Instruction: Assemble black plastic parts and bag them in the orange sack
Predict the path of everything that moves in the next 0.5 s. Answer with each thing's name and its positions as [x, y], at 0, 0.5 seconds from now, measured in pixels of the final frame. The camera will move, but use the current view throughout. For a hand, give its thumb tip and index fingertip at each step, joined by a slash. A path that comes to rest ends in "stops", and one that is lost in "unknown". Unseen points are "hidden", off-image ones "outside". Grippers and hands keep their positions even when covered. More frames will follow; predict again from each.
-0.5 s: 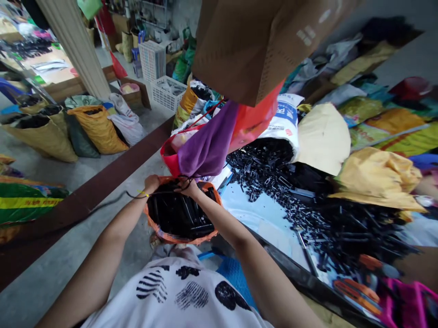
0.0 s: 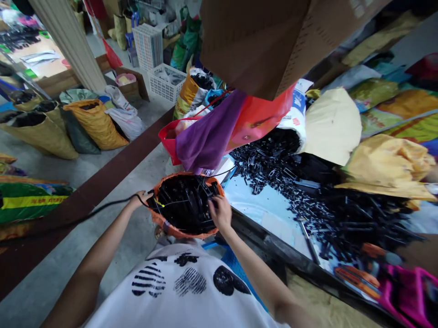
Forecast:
left hand: [155, 190]/[151, 188] [154, 195]/[151, 200]
right hand: [206, 203]/[207, 199] [223, 218]/[223, 225]

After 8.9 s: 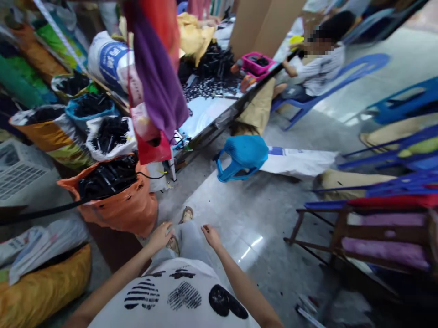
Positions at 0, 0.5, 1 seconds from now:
left hand: [173, 229]/[174, 225] [245, 193]/[243, 190] [247, 172]/[243, 171]
right hand: [201, 226]/[201, 228] [249, 203]/[248, 204] [256, 176]/[255, 179]

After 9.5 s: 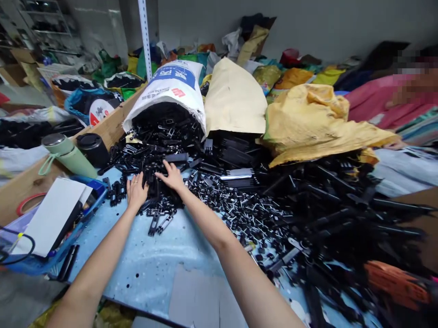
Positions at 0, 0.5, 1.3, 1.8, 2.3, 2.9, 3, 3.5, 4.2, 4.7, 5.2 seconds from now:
wide black slotted plastic part: hidden hidden hidden hidden hidden hidden hidden [195, 194] [214, 282] [230, 316] [233, 323]
narrow black plastic part: hidden hidden hidden hidden hidden hidden hidden [130, 244] [130, 246] [191, 306] [205, 311]
left hand: [148, 182]/[143, 173] [151, 182]/[145, 174] [151, 182]/[144, 173] [150, 182]/[144, 173] [149, 181]/[143, 173] [145, 189]/[141, 177] [153, 196]/[148, 186] [163, 231]/[153, 220] [127, 252]/[128, 240] [200, 305]/[197, 286] [212, 311]/[210, 293]
right hand: [157, 174]/[166, 161] [263, 125]/[266, 130] [248, 106]/[252, 114] [260, 142]/[268, 130] [323, 170]/[340, 177] [213, 180]/[214, 175] [197, 184]/[199, 178] [192, 201]/[195, 194] [224, 295]/[228, 267] [222, 305]/[213, 277] [234, 301]/[219, 274]

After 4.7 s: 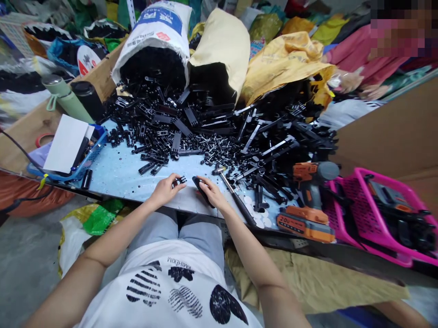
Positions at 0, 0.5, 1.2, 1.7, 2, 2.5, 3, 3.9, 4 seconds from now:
wide black slotted plastic part: [203, 191] [204, 191] [209, 194] [211, 200] [208, 197] [208, 197] [212, 189] [196, 200] [199, 201]
narrow black plastic part: [178, 182] [186, 182] [193, 190] [194, 195] [196, 187] [198, 186] [204, 187] hidden hidden
left hand: [184, 183]/[182, 178] [191, 183]/[191, 180] [195, 194]/[188, 199] [194, 200]/[187, 205] [196, 189]/[198, 183] [199, 189]/[203, 180] [200, 193]/[206, 185] [192, 197]/[204, 193] [195, 197]/[204, 197]
right hand: [198, 184]/[194, 177] [204, 177]/[198, 173] [200, 188]/[202, 178] [205, 193]/[205, 182] [208, 180]/[204, 178] [211, 180]/[202, 174] [208, 192]/[202, 177] [232, 151]/[232, 142] [259, 137]/[261, 131]

